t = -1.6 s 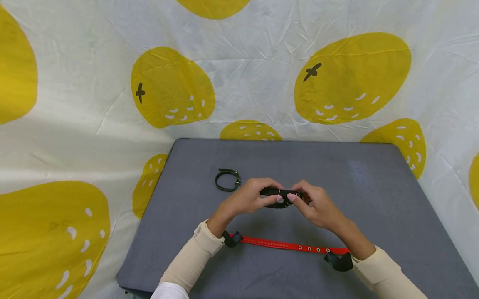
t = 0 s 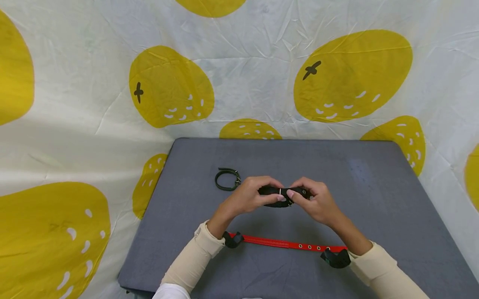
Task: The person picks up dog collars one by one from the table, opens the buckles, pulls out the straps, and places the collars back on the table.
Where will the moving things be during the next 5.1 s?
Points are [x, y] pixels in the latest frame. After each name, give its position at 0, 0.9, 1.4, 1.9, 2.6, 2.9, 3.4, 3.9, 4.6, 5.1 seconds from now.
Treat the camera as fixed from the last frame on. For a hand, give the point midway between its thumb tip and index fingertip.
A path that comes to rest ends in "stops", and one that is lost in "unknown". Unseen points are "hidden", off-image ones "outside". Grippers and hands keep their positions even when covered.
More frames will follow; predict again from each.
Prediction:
left hand: [288, 197] [282, 191] [281, 189] [287, 194] [284, 198] [283, 198] [283, 194] stops

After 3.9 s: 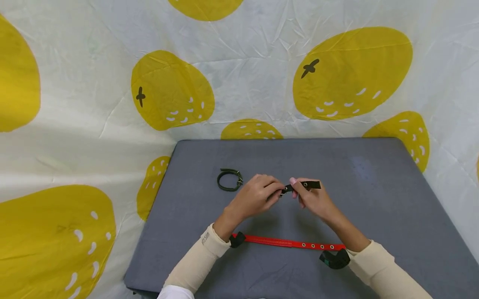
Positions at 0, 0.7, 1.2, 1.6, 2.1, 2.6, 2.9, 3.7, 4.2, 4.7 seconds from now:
black dog collar: [288, 189] [286, 189] [281, 189] [276, 187] [274, 190] [275, 193] [278, 195] stops
left hand: [288, 192] [284, 194] [284, 191] [285, 188] [283, 185] stops

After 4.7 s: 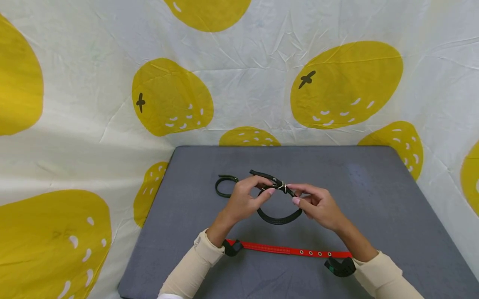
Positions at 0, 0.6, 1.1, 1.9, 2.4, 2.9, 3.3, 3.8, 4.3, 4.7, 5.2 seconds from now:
black dog collar: [279, 201] [278, 203] [279, 203] [277, 203] [278, 206] [274, 210] [279, 211] [283, 215] [286, 217] stops
left hand: [278, 191] [280, 197] [280, 195] [280, 195] [278, 194] [278, 195] [272, 190] [283, 203] [289, 207] [286, 207] [284, 209]
right hand: [297, 197] [293, 201] [295, 200] [292, 201] [293, 201] [292, 203] [290, 201] [292, 207] [294, 208] [294, 208] [298, 209]

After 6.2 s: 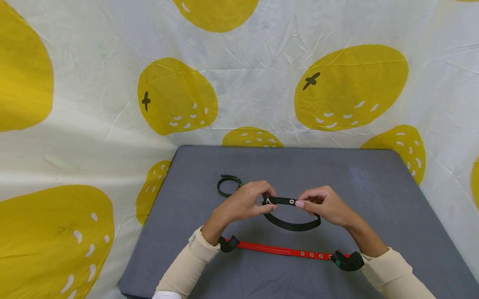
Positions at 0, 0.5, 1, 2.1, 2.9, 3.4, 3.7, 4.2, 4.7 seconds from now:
black dog collar: [291, 214] [291, 215] [293, 215] [290, 202] [284, 224] [280, 222] stops
left hand: [280, 206] [276, 205] [267, 196] [231, 198] [230, 215] [225, 217] [224, 216] [225, 203] [237, 177]
right hand: [305, 208] [309, 208] [318, 194] [343, 189] [349, 224] [348, 225] [347, 227] [346, 206] [309, 188]

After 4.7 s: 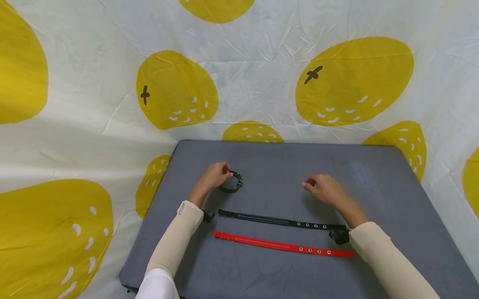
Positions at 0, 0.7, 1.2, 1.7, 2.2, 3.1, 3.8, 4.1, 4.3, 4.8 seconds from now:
small dark green dog collar: [231, 181] [229, 182] [231, 183] [248, 175] [264, 181] [275, 192] stops
left hand: [236, 173] [232, 173] [233, 172] [252, 166] [268, 173] [286, 190] [287, 192] stops
right hand: [309, 185] [244, 179] [245, 179] [263, 170] [282, 177] [290, 193] [293, 198] [296, 195] [294, 196] [291, 197]

